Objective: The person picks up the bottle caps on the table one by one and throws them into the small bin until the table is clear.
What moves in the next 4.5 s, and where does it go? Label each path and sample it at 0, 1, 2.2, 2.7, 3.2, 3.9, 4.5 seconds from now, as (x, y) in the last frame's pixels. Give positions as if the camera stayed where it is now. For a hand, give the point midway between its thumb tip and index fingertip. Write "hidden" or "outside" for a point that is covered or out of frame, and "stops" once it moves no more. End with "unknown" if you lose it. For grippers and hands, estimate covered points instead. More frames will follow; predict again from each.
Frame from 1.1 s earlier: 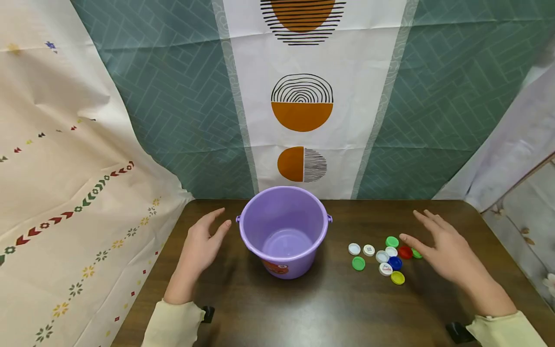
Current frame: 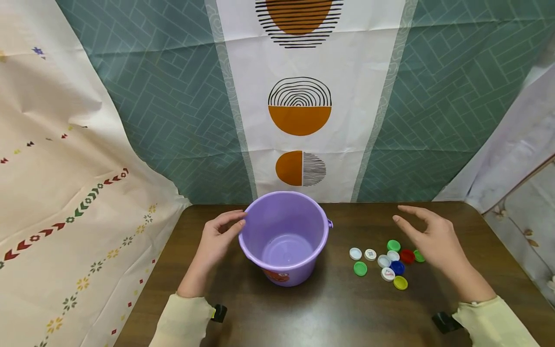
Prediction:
green bottle cap: (420, 255) (420, 255) (420, 255) (418, 254) (421, 252) (412, 233) (379, 206)
right hand: (396, 214) (423, 226) (418, 256) (418, 258) (420, 257) (412, 238) (378, 210)

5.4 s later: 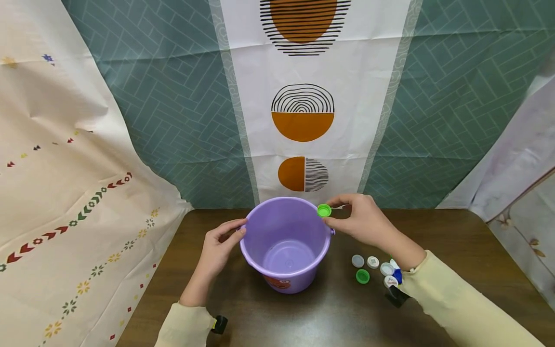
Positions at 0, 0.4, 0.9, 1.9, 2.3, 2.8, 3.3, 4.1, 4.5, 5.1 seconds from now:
green bottle cap: (324, 210) (302, 215) (284, 221) (293, 244) stops
right hand: (322, 215) (299, 221) (282, 227) (277, 226) (277, 225) (291, 215) (341, 202) (407, 230) (419, 253) (412, 267)

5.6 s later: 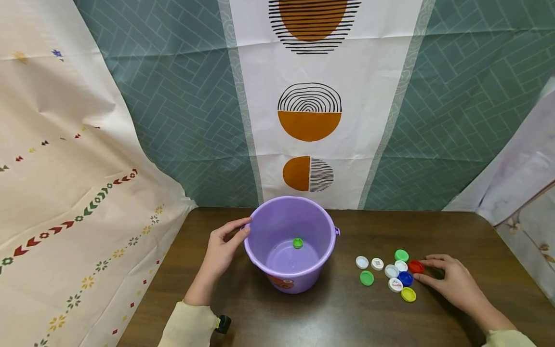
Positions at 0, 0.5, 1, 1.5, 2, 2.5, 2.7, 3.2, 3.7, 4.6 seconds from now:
red bottle cap: (416, 267) (416, 264) (419, 263) (422, 256) (414, 242) (397, 217) (390, 211) (375, 201) (360, 198) (313, 205)
right hand: (415, 271) (414, 270) (417, 267) (421, 260) (413, 245) (396, 221) (388, 215) (371, 205) (358, 201) (309, 209)

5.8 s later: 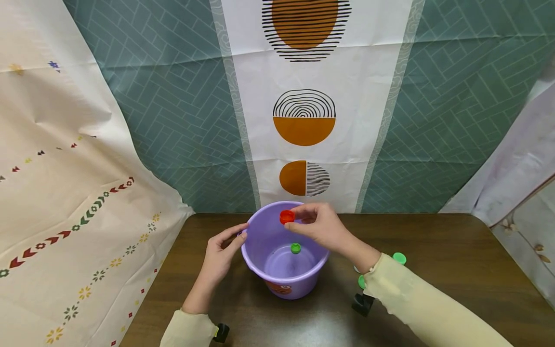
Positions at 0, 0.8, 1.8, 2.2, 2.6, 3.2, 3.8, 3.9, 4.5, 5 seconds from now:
red bottle cap: (287, 217) (298, 266) stops
right hand: (285, 223) (283, 221) (320, 206) (354, 210) (388, 223) (408, 246) (400, 257) (398, 257) (393, 259) (391, 259)

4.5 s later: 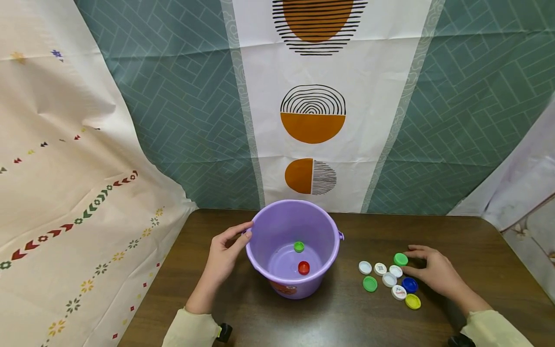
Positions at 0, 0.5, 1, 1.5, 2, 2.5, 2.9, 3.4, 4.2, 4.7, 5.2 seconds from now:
light green bottle cap: (401, 259) (400, 259) (403, 253) (399, 240) (385, 223) (375, 215) (365, 209) (347, 205) (318, 207) (301, 214) (292, 218)
right hand: (400, 262) (398, 262) (402, 256) (397, 243) (384, 227) (373, 220) (363, 212) (345, 208) (315, 213) (299, 220) (290, 224)

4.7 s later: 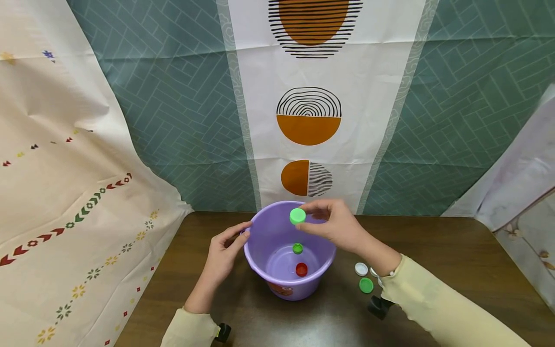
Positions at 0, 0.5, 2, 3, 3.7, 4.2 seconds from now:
light green bottle cap: (297, 216) (289, 220) (288, 253) stops
right hand: (295, 222) (286, 226) (296, 214) (374, 220) (402, 250) (404, 271)

